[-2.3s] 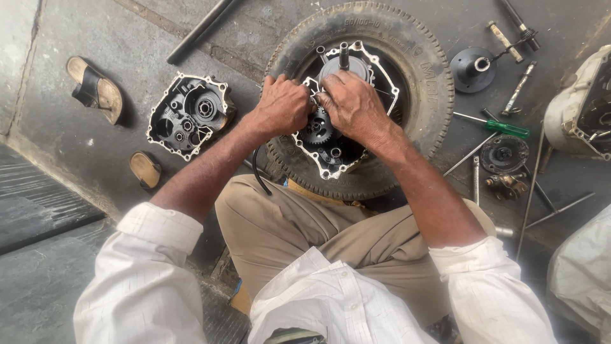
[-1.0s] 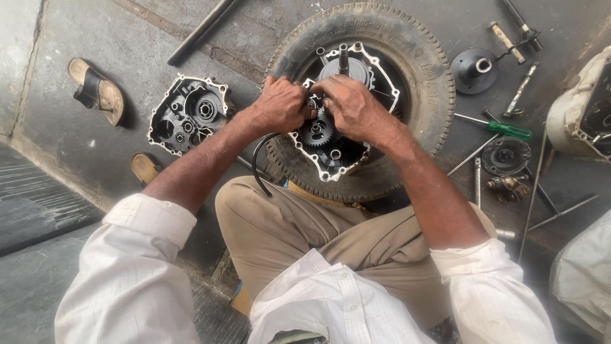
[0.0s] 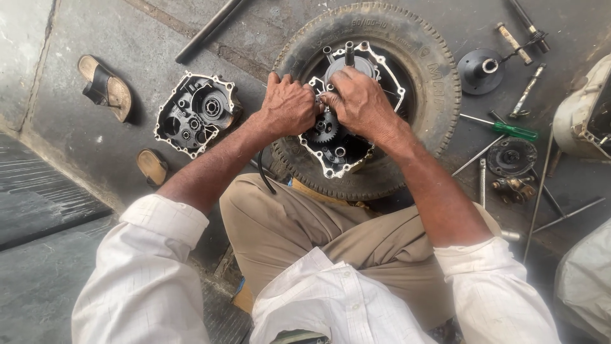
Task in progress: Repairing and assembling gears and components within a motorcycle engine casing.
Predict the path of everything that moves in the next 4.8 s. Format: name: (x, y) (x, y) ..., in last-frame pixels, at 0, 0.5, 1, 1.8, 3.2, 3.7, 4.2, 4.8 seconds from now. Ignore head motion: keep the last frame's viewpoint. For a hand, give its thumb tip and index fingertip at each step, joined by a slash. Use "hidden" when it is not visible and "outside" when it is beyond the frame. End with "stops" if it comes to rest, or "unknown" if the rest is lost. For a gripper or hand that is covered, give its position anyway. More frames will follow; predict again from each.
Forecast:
left hand: (321, 109)/(301, 106) (318, 113)/(303, 110) (322, 106)/(299, 112) (309, 111)/(297, 109) (318, 120)/(323, 111) (321, 117)/(307, 112) (314, 115)/(309, 108) (315, 110)/(309, 105)
right hand: (325, 96)/(332, 84) (323, 96)/(335, 88) (321, 97)/(333, 90) (325, 101)/(330, 92) (341, 101)/(329, 93) (326, 107)/(322, 95) (320, 106)/(331, 95) (318, 108)/(326, 83)

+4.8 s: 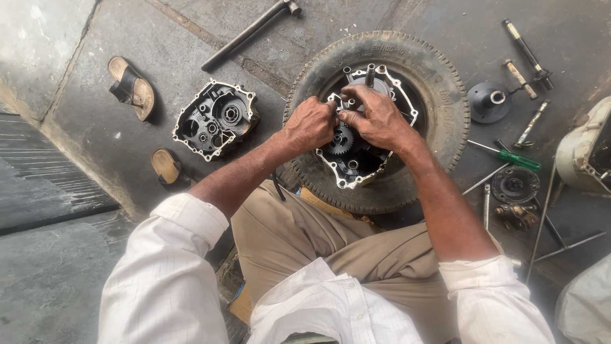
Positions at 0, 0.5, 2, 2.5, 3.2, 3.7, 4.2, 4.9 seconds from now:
left hand: (333, 121)/(328, 116) (336, 119)/(329, 115) (340, 125)/(326, 118) (343, 123)/(325, 110) (335, 130)/(323, 124) (337, 128)/(334, 124) (337, 129)/(324, 126) (317, 129)/(309, 119)
right hand: (339, 117)/(349, 95) (346, 117)/(345, 102) (342, 118)/(360, 109) (347, 122)/(346, 112) (351, 121)/(349, 105) (355, 116)/(351, 106) (348, 112)/(351, 104) (354, 113)/(351, 100)

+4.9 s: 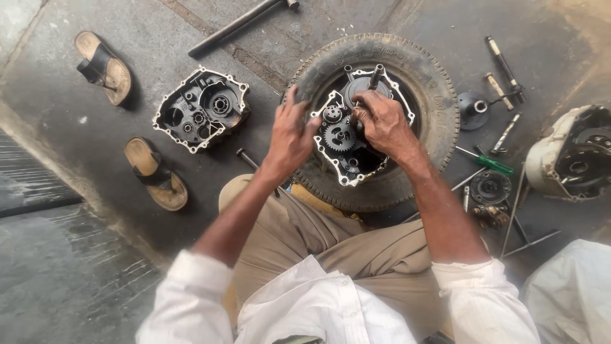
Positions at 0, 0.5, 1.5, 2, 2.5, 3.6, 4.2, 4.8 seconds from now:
engine casing half with gears and shafts: (361, 124) (343, 121) (351, 138) (353, 136) (350, 137) (346, 123) (309, 120) (272, 116)
left hand: (317, 124)/(308, 114) (284, 196)/(292, 185) (288, 134)/(296, 135) (321, 149)/(327, 145) (306, 141)/(330, 146) (319, 135)/(318, 123) (347, 137)/(341, 132) (395, 144)/(383, 139)
right hand: (355, 111)/(353, 98) (344, 110)/(353, 97) (354, 134)/(357, 117) (353, 128)/(356, 121) (360, 133)/(363, 129) (346, 137)/(364, 124) (113, 153)/(116, 118) (173, 125)/(177, 117)

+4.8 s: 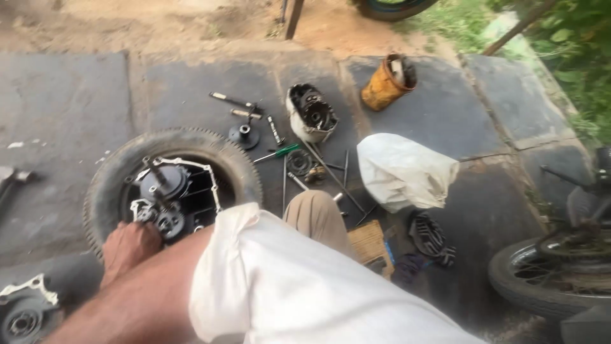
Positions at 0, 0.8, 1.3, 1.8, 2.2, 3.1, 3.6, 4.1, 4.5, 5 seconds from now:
engine casing half with gears and shafts: (177, 199) (262, 197) (266, 193) (263, 164) (258, 180) (259, 176) (250, 181) (237, 174) (242, 173) (242, 176)
left hand: (282, 148)/(272, 153) (224, 168)/(224, 188) (235, 162)/(245, 182) (215, 164)/(217, 171) (217, 220)/(223, 205) (244, 196)/(233, 203) (247, 205)/(227, 202) (244, 202)/(229, 195) (245, 199)/(234, 197) (250, 209)/(234, 205)
right hand: (84, 267)/(84, 256) (283, 185)/(295, 189) (292, 197)/(288, 191) (294, 156)/(275, 142) (272, 157)/(246, 150) (266, 152)/(260, 143) (263, 142)/(272, 150) (249, 140)/(249, 135) stops

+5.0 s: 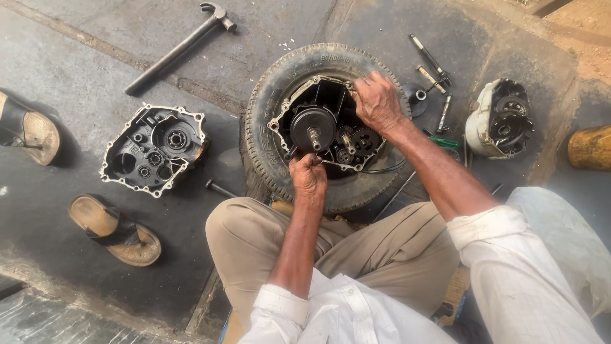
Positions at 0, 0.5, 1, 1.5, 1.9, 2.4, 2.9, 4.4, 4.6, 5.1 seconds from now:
engine casing half with gears and shafts: (327, 125) (328, 119) (343, 131) (326, 127) (331, 120) (329, 122) (328, 122) (332, 118) (333, 119) (335, 122)
left hand: (316, 159)/(302, 147) (315, 154)/(306, 145) (338, 180)/(353, 171) (309, 182)/(319, 174) (324, 190)/(333, 184) (348, 204)/(357, 199) (330, 185)/(329, 168) (339, 146)/(325, 141) (348, 145)/(332, 145) (346, 147)/(332, 148)
right hand: (351, 92)/(354, 88) (348, 96)/(352, 78) (388, 166)/(393, 156) (377, 142)/(377, 124) (370, 146)/(373, 115) (372, 151)/(365, 115) (364, 152)/(357, 115) (357, 150)/(354, 111) (361, 147)/(350, 115) (364, 148)/(353, 117)

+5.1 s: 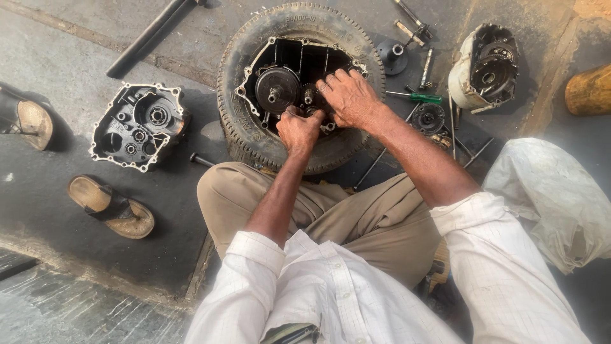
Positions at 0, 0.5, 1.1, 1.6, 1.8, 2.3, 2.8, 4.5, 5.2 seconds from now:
engine casing half with gears and shafts: (300, 87) (300, 86) (302, 87) (300, 86) (302, 84) (302, 79) (280, 74) (277, 82) (277, 82)
white plastic bag: (548, 201) (548, 201) (548, 201) (548, 201) (548, 201) (548, 201) (548, 201) (539, 208) (561, 221)
left hand: (319, 114)/(306, 116) (317, 113)/(307, 115) (320, 114)/(307, 116) (322, 114)/(306, 120) (313, 114)/(304, 122) (300, 146)/(300, 144) (291, 144)/(289, 142) (545, 216)/(544, 196) (509, 268)/(505, 226)
right hand: (338, 114)/(323, 82) (339, 113)/(323, 85) (339, 114)/(323, 83) (334, 121)/(336, 91) (326, 126)/(331, 111) (321, 118)/(325, 112) (329, 127)/(336, 116) (516, 195)/(521, 189) (550, 284)/(551, 283)

